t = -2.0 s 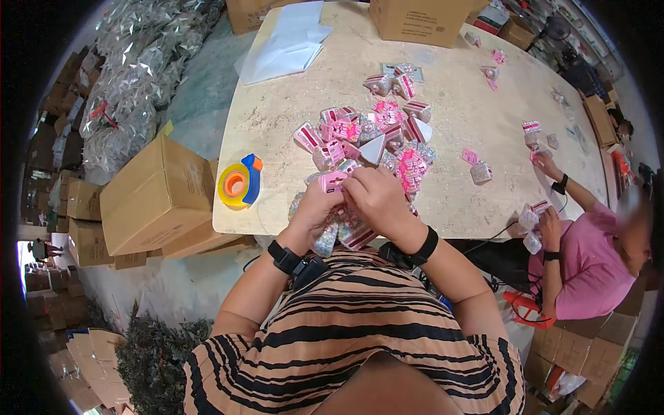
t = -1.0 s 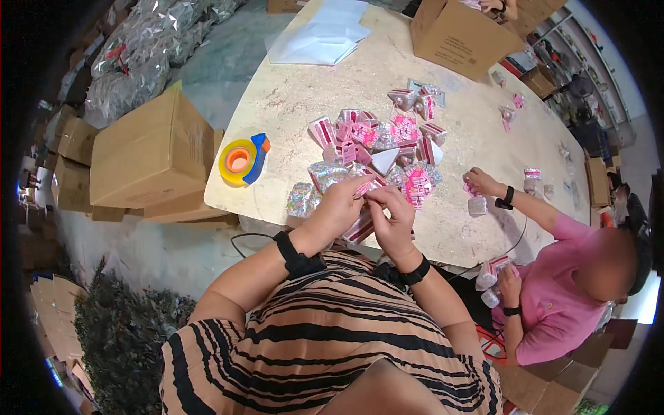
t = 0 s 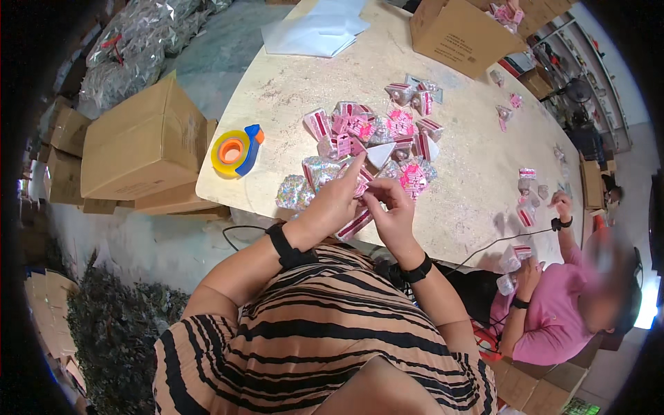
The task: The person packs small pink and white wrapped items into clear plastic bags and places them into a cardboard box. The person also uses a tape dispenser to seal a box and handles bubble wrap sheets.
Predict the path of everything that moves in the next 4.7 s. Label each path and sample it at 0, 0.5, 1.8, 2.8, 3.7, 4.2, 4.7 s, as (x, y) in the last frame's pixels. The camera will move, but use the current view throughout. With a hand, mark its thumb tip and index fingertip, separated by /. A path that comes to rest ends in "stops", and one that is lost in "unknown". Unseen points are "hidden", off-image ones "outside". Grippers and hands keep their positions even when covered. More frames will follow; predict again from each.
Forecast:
left hand: (355, 200)/(360, 155) (356, 197)/(360, 151) (343, 195)/(346, 170) (318, 149)/(320, 154) (338, 150)/(338, 155) (347, 159)/(346, 163) (343, 156)/(343, 160)
right hand: (366, 197)/(370, 185) (366, 198)/(370, 184) (350, 169)/(353, 170) (339, 176)/(343, 174) (357, 166)/(359, 162) (356, 160)/(358, 160) (348, 167)/(346, 157)

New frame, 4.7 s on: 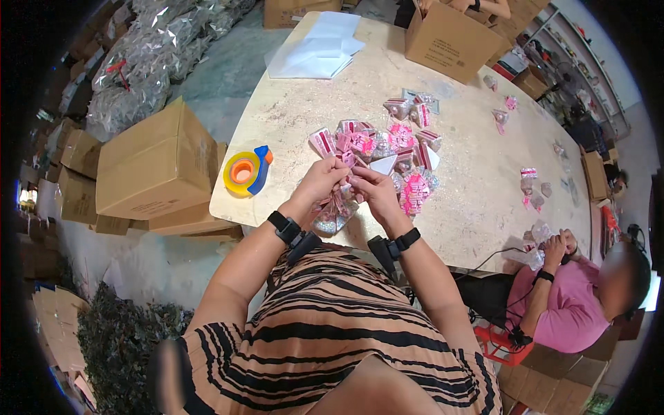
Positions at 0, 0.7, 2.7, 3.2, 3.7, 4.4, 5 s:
yellow and blue tape dispenser: (247, 172) (247, 172) (247, 172) (244, 169) (245, 164) (293, 93) (301, 90)
bundle of glittery cake ornaments with pink tags: (334, 204) (335, 204) (335, 208) (340, 197) (469, 182) (517, 184) (517, 184)
left hand: (348, 170)/(348, 174) (349, 176)/(348, 180) (341, 177)/(343, 185) (256, 189)/(247, 177) (250, 188)/(246, 175) (289, 106)/(288, 99) (324, 114)/(328, 101)
right hand: (353, 179)/(351, 170) (356, 174)/(352, 171) (347, 177)/(348, 176) (465, 107)/(454, 105) (595, 135)/(590, 129) (457, 222)/(458, 221) (400, 214)/(420, 215)

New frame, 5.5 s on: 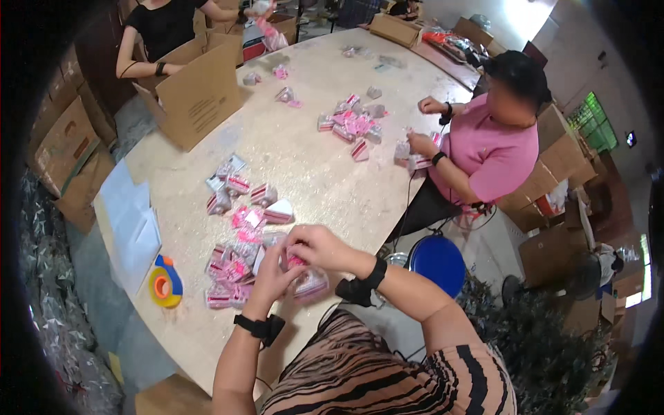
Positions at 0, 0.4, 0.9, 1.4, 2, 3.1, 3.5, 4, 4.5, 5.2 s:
bundle of glittery cake ornaments with pink tags: (352, 124) (352, 124) (353, 121) (353, 130) (215, 328) (242, 317) (238, 319) (241, 322) (255, 312) (255, 312)
bundle of glittery cake ornaments with pink tags: (299, 270) (308, 271) (302, 265) (287, 292) (190, 353) (192, 338) stops
bundle of glittery cake ornaments with pink tags: (249, 215) (249, 215) (249, 215) (249, 215) (249, 215) (249, 215) (248, 219) (257, 225) (271, 225) (275, 225)
left hand: (298, 266)/(288, 244) (293, 275)/(293, 271) (292, 283)/(296, 288) (277, 303)/(279, 298) (194, 348)/(198, 343) (236, 310)/(215, 298) (221, 322)/(222, 323) (229, 335)/(226, 324) (231, 282)/(223, 266) (262, 200)/(261, 198)
right hand: (293, 249)/(293, 244) (333, 147)/(343, 130) (354, 115)/(356, 113) (379, 88)/(373, 83) (211, 320)/(200, 313) (228, 304)/(225, 297) (255, 225)/(248, 211) (262, 216)/(253, 208) (271, 202)/(263, 198) (282, 201)/(265, 178)

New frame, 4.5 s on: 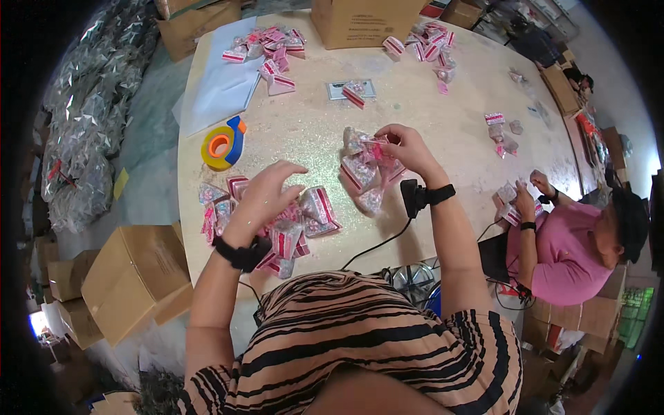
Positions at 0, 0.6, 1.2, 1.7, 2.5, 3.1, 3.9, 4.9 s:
bundle of glittery cake ornaments with pink tags: (368, 166) (379, 170) (365, 158) (337, 148) (301, 170) (287, 176) stops
left hand: (298, 189)/(301, 169) (382, 140)/(381, 137) (339, 134)/(333, 129) (314, 120)/(307, 111) (281, 148)/(277, 146) (258, 233)/(250, 208) (242, 252)/(240, 239) (218, 359)/(217, 360)
right hand: (384, 147)/(379, 138) (401, 156)/(401, 124) (392, 146)/(397, 144) (369, 127)/(373, 126) (326, 156)/(323, 150) (380, 197)/(377, 185) (393, 234)/(394, 231) (365, 316)/(367, 314)

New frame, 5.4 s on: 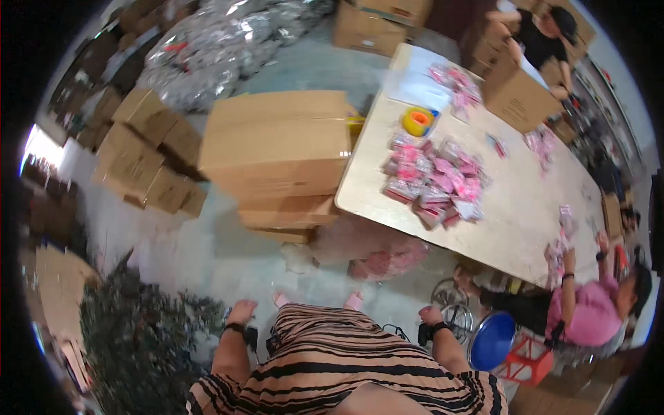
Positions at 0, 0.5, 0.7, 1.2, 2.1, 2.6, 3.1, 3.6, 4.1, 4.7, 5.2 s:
left hand: (254, 306)/(256, 307) (213, 315)/(213, 317) (190, 306)/(190, 308) (177, 240)/(181, 235) (198, 117)/(203, 115) (225, 82)/(228, 83) (252, 60)/(252, 63) (291, 45)/(289, 48) (318, 34)/(315, 35) (346, 32)/(343, 32) (367, 27)/(363, 26)
right hand: (419, 313)/(420, 315) (337, 263)/(340, 261) (278, 256)/(282, 255) (213, 211)/(215, 212) (274, 157)/(276, 160) (308, 158)/(310, 163) (324, 92)/(326, 97) (320, 115)/(322, 120) (335, 100)/(336, 105) (366, 78)/(366, 82) (357, 74)/(357, 79)

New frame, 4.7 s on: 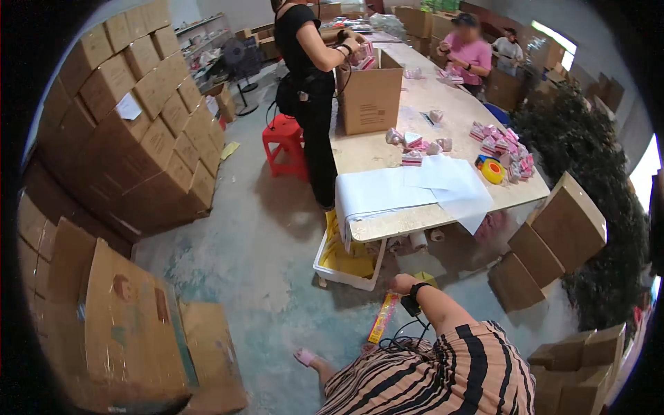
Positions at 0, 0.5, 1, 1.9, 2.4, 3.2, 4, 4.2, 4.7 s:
left hand: (284, 385)/(287, 391) (226, 363)/(229, 370) (213, 336)/(213, 342) (205, 246)/(205, 249) (185, 195)/(186, 198) (191, 176)/(190, 179) (189, 54)/(197, 47) (201, 47)/(208, 40) (225, 36)/(231, 31)
right hand: (391, 290)/(393, 288) (388, 306)/(392, 304) (367, 295)/(372, 295) (343, 290)/(352, 293) (290, 220)/(295, 223) (261, 140)/(263, 142) (194, 50)/(197, 46) (208, 42)/(211, 38) (228, 32)/(231, 28)

